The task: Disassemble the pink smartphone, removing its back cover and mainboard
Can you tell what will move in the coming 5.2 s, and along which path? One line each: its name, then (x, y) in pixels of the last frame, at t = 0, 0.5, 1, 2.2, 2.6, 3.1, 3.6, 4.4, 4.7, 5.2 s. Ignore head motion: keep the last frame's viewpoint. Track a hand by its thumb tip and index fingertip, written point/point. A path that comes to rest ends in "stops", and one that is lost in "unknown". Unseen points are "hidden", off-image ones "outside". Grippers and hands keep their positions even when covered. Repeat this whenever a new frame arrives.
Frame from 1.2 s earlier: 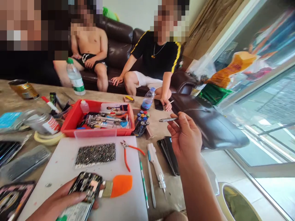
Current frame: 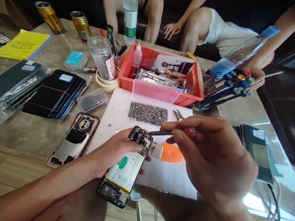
opened smartphone with exposed battery and mainboard: (126, 167) (126, 167) (125, 168) (125, 169) (125, 167) (126, 167) (125, 167) (113, 161) (118, 173) (127, 180)
precision screwdriver with red cap: (171, 133) (172, 133) (168, 136) (169, 135) (166, 133) (163, 134) (164, 137) (151, 150) (153, 155) (154, 156)
left hand: (148, 147)/(151, 137) (148, 147)/(150, 141) (148, 146)/(150, 141) (146, 150)/(149, 141) (146, 151)/(150, 143) (146, 150)/(152, 141) (145, 150)/(149, 141) (135, 157)/(141, 132) (142, 161)/(146, 144) (144, 171)/(149, 148)
right hand: (173, 132)/(180, 126) (172, 131)/(178, 126) (165, 135)/(161, 129) (159, 135)/(157, 134) (155, 129)/(163, 132) (156, 133)/(161, 134) (152, 136)/(155, 132) (160, 147)/(145, 165) (162, 151)/(151, 174) (152, 154)/(161, 181)

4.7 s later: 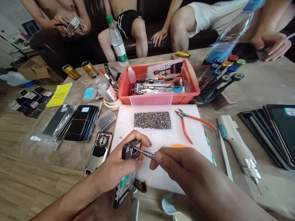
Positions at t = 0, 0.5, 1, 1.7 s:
opened smartphone with exposed battery and mainboard: (126, 174) (133, 179) (131, 181) (129, 182)
left hand: (145, 163)/(147, 149) (147, 171)/(150, 151) (145, 165)/(144, 151) (142, 164)/(141, 151)
right hand: (159, 152)/(155, 173) (152, 156)/(162, 178) (150, 157)/(153, 173) (149, 157)/(143, 158)

